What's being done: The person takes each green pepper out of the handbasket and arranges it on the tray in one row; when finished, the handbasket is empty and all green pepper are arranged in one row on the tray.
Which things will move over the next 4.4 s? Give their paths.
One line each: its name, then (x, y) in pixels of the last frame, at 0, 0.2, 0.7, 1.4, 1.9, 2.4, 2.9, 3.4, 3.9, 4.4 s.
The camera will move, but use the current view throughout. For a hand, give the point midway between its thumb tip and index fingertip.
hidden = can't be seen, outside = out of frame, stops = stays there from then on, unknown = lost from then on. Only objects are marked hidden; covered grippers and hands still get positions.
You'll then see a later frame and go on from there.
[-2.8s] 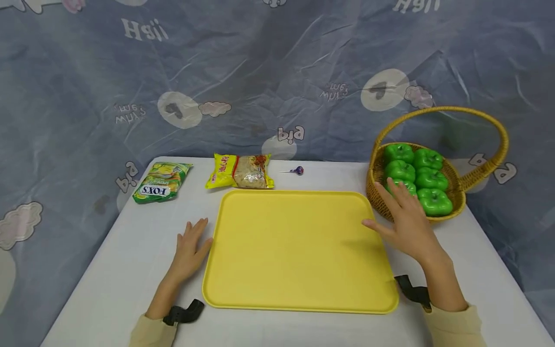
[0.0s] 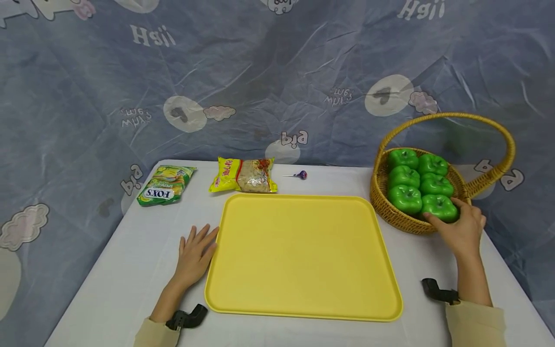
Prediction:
green bell pepper: (439, 208) (438, 208) (440, 208) (452, 195) (422, 187) (339, 196) (257, 205) (235, 211) (232, 216) (229, 217)
right hand: (449, 205) (450, 206) (452, 204) (469, 192) (438, 183) (348, 190) (262, 201) (238, 206) (236, 213) (235, 214)

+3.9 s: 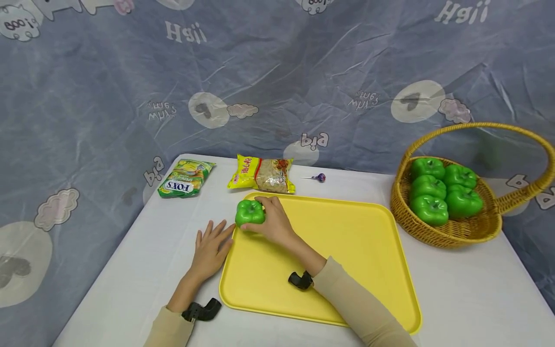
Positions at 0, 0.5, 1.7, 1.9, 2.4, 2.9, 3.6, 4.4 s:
right hand: (254, 211) (254, 213) (305, 209) (334, 211) (406, 203) (458, 197) (459, 201) (449, 204)

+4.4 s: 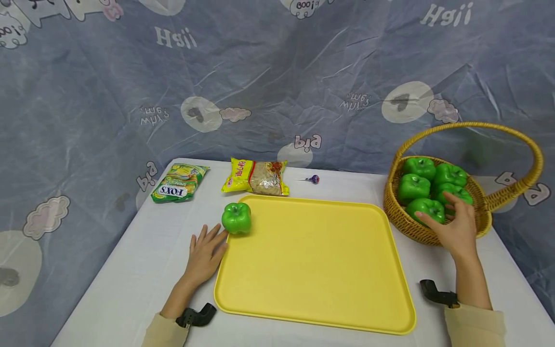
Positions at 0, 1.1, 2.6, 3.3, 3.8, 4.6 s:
green bell pepper: (425, 212) (426, 212) (399, 197) (292, 205) (269, 215) (265, 216)
right hand: (440, 203) (434, 205) (407, 191) (294, 199) (269, 209) (269, 214)

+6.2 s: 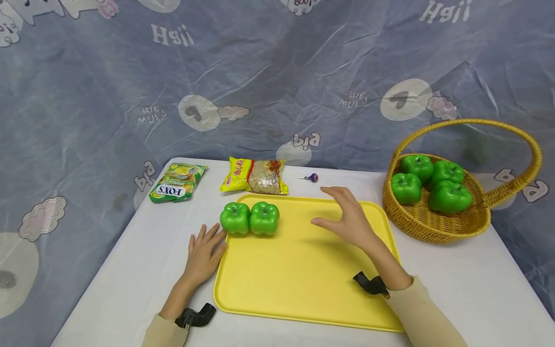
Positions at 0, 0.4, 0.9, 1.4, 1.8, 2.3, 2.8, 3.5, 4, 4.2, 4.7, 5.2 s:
green bell pepper: (406, 188) (406, 188) (406, 188) (406, 188) (405, 187) (405, 188) (404, 188) (420, 183) (426, 181) (421, 183) (370, 201) (317, 214)
right hand: (324, 204) (408, 173) (419, 168) (415, 172) (413, 176) (412, 179) (413, 181) (432, 176) (441, 175) (437, 179) (383, 196) (328, 211)

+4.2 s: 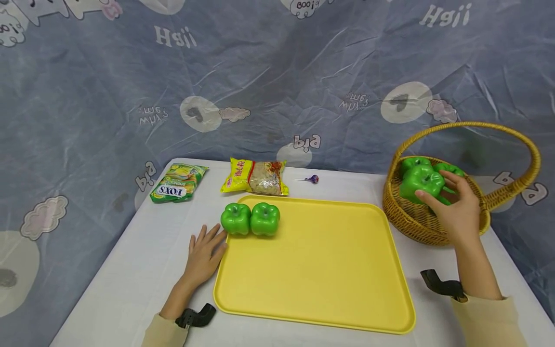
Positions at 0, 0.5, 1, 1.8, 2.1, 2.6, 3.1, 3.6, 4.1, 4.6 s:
green bell pepper: (421, 184) (371, 202) (318, 215) (298, 221) stops
right hand: (437, 180) (384, 198) (328, 212) (308, 218) (307, 218) (305, 217) (304, 217) (310, 212) (342, 204) (419, 192)

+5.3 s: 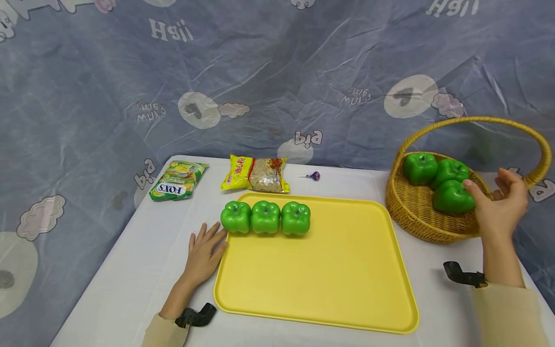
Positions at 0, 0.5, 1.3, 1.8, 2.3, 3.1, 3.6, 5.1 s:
green bell pepper: (454, 198) (454, 198) (456, 197) (455, 197) (459, 194) (436, 196) (375, 210) (327, 223)
right hand: (493, 176) (481, 182) (470, 186) (468, 188) (474, 186) (450, 189) (385, 202) (330, 220)

